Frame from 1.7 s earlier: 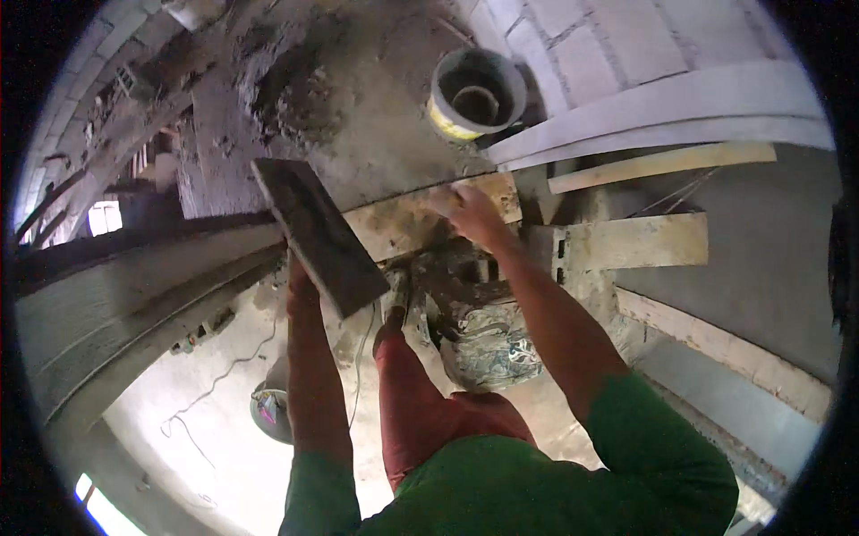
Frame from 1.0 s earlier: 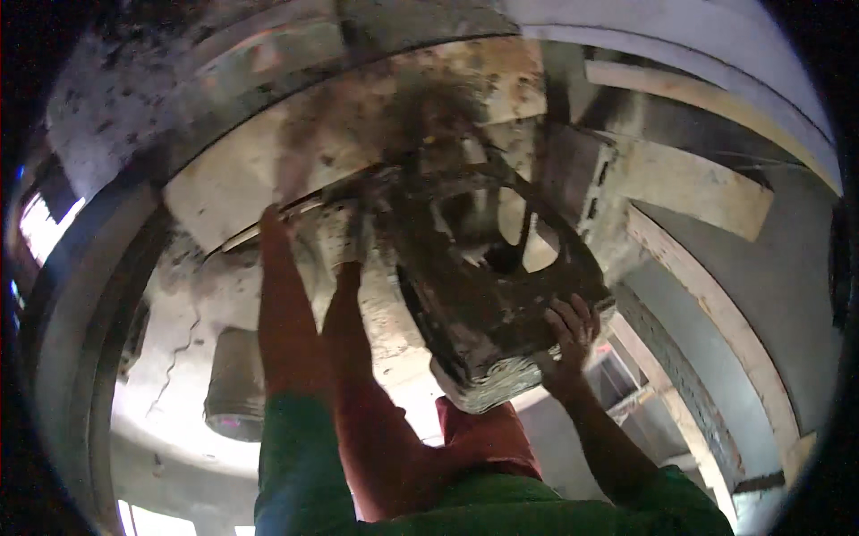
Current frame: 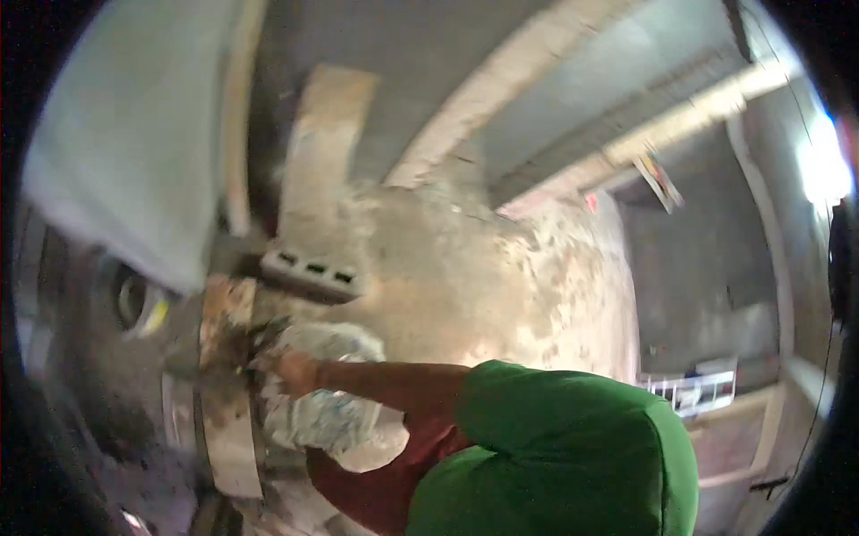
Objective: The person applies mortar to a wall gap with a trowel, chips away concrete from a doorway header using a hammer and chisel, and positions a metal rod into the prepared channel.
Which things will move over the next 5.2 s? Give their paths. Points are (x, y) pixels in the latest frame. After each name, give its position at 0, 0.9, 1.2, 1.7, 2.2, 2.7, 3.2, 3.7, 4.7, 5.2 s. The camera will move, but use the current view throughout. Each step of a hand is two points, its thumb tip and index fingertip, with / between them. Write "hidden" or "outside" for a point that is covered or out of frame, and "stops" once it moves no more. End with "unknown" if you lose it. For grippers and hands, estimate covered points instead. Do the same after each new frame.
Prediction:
nail chisel with white pipe handle: hidden hidden (425, 316) (532, 198) (577, 222) (572, 218) (598, 244) (633, 268) (618, 323) (606, 324)
claw hammer: hidden hidden hidden hidden hidden (627, 115) (627, 115) (616, 107) (623, 216) (595, 223)
left hand: (270, 497)/(273, 494) (385, 370)/(376, 364) (431, 327)/(423, 335) (529, 212)/(523, 207) (578, 230)/(570, 226) (579, 229)/(572, 232) (602, 245)/(603, 252) (635, 264)/(634, 266) (621, 316)/(622, 318) (615, 317)/(609, 321)
right hand: (280, 387)/(266, 363) (573, 428)/(573, 438) (581, 367)/(579, 368) (568, 393)/(565, 399) (620, 329)/(617, 330) (630, 227)/(627, 227) (607, 127)/(602, 130) (594, 107)/(589, 108) (605, 221)/(603, 216) (571, 227)/(565, 219)

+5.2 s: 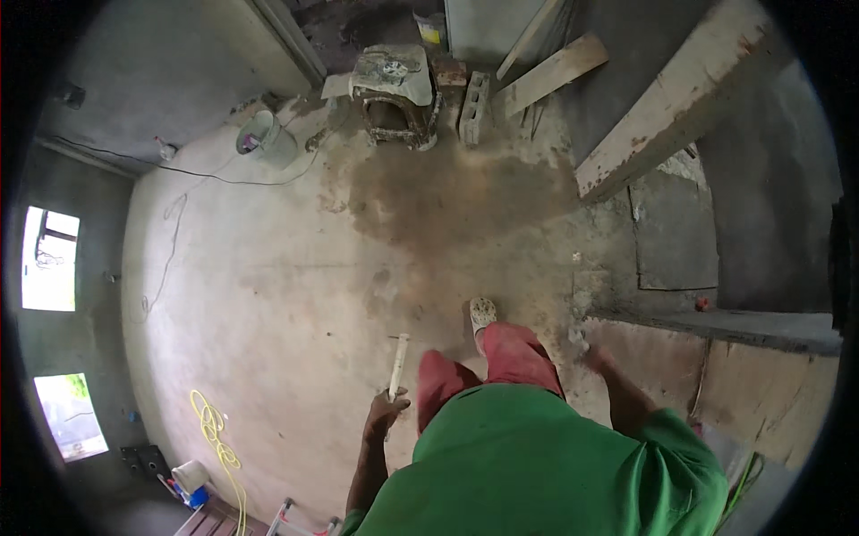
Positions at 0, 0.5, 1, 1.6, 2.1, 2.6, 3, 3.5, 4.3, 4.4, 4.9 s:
nail chisel with white pipe handle: (397, 370) (335, 266) (313, 138) (303, 75) outside outside hidden hidden hidden hidden hidden
claw hammer: (582, 342) (453, 202) (411, 96) outside outside outside outside hidden hidden hidden hidden
left hand: (407, 400)/(403, 393) (341, 295)/(341, 300) (300, 156)/(300, 164) (285, 83)/(289, 89) outside outside unknown
right hand: (575, 359)/(586, 355) (481, 259)/(486, 253) (433, 174)/(445, 180) (354, 54)/(370, 55) outside outside outside outside unknown

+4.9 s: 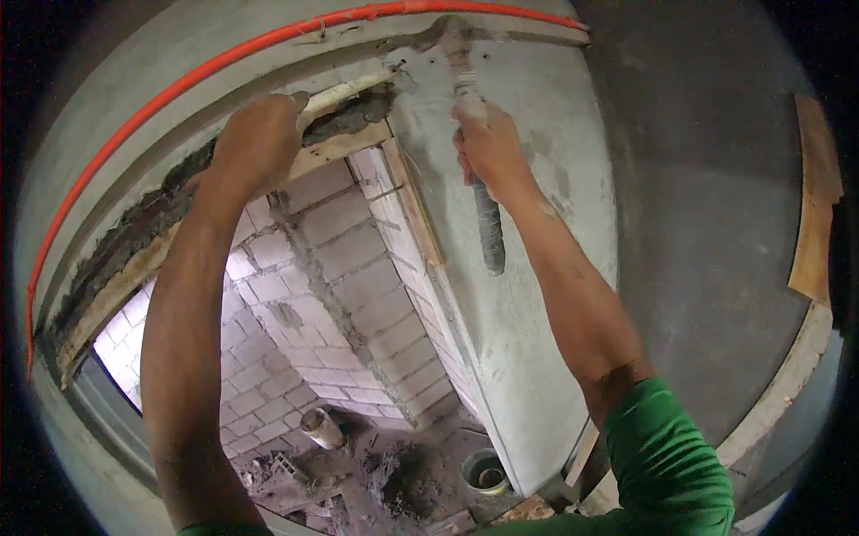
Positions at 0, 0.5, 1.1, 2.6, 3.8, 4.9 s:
nail chisel with white pipe handle: (338, 94) (339, 92) (348, 90) (352, 83) (358, 94) (334, 95)
claw hammer: (471, 114) (507, 117) (495, 108) (486, 109) (537, 118) (493, 111)
left hand: (297, 120)/(295, 111) (293, 121)/(297, 109) (294, 117)/(300, 102) (293, 100)/(298, 90) (305, 118)/(303, 106) (291, 120)/(299, 102)
right hand: (463, 114)/(459, 121) (478, 127)/(477, 124) (466, 111)/(472, 111) (459, 111)/(459, 112) (518, 96)/(504, 120) (469, 112)/(472, 117)

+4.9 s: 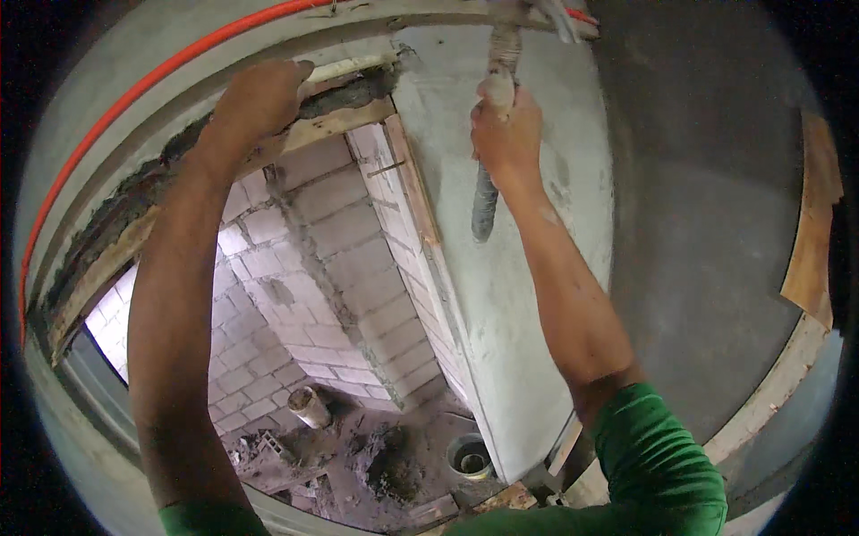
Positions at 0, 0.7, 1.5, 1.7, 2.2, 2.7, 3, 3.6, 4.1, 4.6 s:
nail chisel with white pipe handle: (341, 70) (334, 71) (345, 63) (343, 64) (347, 67) (347, 60) (358, 60) (323, 65) (507, 98) (676, 196)
claw hammer: (498, 94) (474, 101) (524, 87) (527, 90) (535, 103) (508, 97) (480, 97) (509, 107) (530, 106) (698, 221)
left hand: (297, 92)/(305, 74) (302, 90)/(298, 80) (309, 84)/(298, 75) (310, 82)/(303, 75) (312, 88)/(307, 77) (319, 80)/(305, 69) (314, 86)/(308, 76) (284, 86)/(273, 74) (463, 176)/(458, 167) (359, 61)/(352, 64)
right hand: (474, 93)/(477, 99) (470, 99)/(470, 102) (509, 67)/(505, 92) (510, 77)/(514, 99) (523, 102)/(523, 118) (495, 83)/(498, 111) (458, 91)/(463, 102) (502, 102)/(500, 124) (490, 113)/(490, 113) (653, 211)/(655, 203)

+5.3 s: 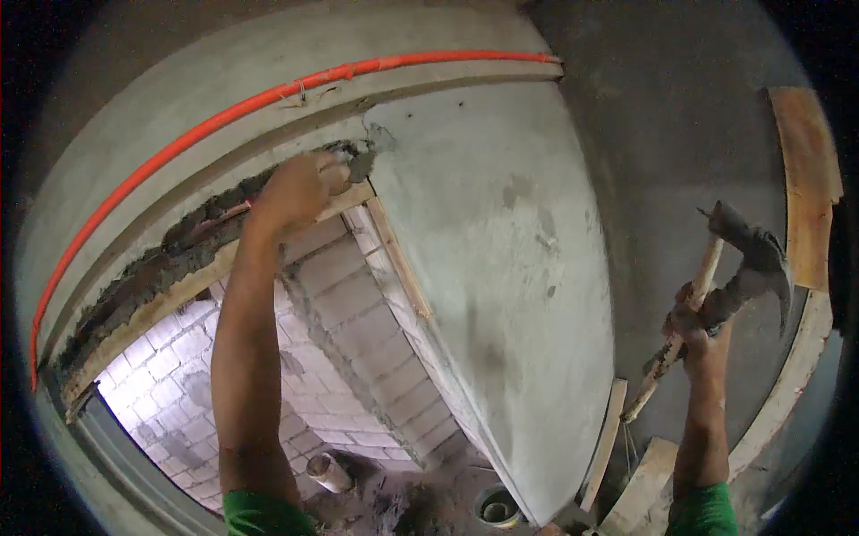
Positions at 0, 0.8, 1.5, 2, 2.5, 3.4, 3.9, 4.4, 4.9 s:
nail chisel with white pipe handle: (699, 288) (651, 291) (289, 182) (323, 185) (318, 189) (343, 168) (341, 160) (304, 161) (435, 505)
claw hammer: (713, 312) (680, 312) (489, 202) (479, 175) (449, 161) (460, 156) (468, 159) (505, 181) (633, 391)
left hand: (340, 175)/(337, 172) (364, 177)/(359, 165) (268, 233)/(264, 239) (307, 230)/(298, 219) (299, 233)/(285, 233) (314, 214)/(299, 219) (314, 187)/(305, 187) (277, 201)/(265, 198) outside
right hand: (683, 313)/(688, 294) (631, 316)/(638, 303) (435, 218)/(456, 239) (444, 183)/(444, 192) (413, 169)/(423, 178) (436, 158)/(439, 169) (443, 162)/(443, 178) (492, 167)/(483, 196) (558, 424)/(563, 416)

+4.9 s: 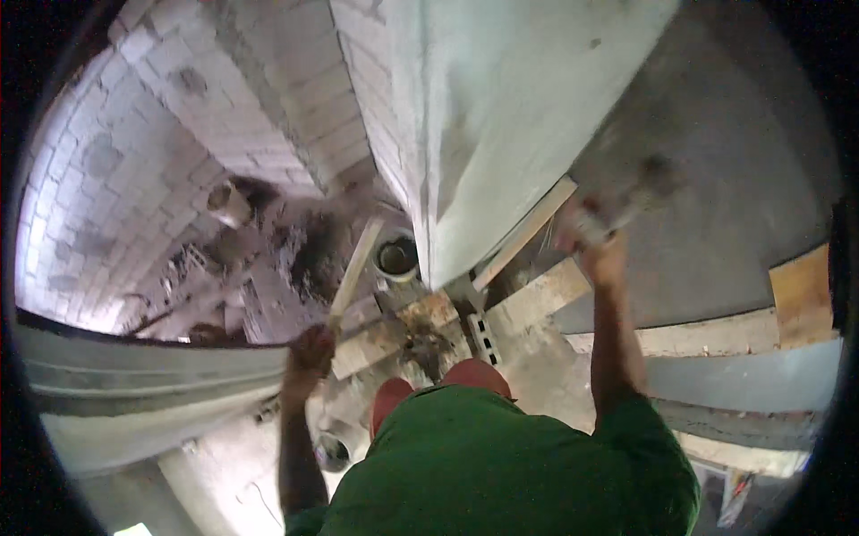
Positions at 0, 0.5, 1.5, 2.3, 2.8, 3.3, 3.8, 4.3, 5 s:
nail chisel with white pipe handle: (353, 275) (317, 386) (406, 393) (479, 397) (543, 370) (577, 347) (579, 313) stops
claw hammer: (617, 217) (525, 362) (526, 468) (541, 414) (558, 349) stops
short wide plywood board: (540, 296) (540, 296) (540, 296) (540, 296) (540, 296) (540, 296) (560, 296) (585, 311) (581, 308)
thin metal rod: hidden (546, 246) (546, 246) (546, 246) (546, 246) (546, 246) (546, 246) (550, 256) (525, 249)
left hand: (329, 343)/(331, 339) (326, 403)/(333, 411) (401, 400)/(404, 405) (480, 412)/(478, 413) (533, 393)/(528, 389) (478, 369)/(477, 367) (532, 287)/(529, 287) (559, 235)/(555, 234) (531, 235)/(527, 233)
right hand: (575, 225)/(578, 213) (515, 366)/(527, 368) (519, 481)/(525, 481) (546, 417)/(546, 420) (535, 388)/(533, 381) (570, 357)/(576, 355) (585, 307)/(584, 301) (606, 327)/(607, 325) (578, 327)/(575, 328)

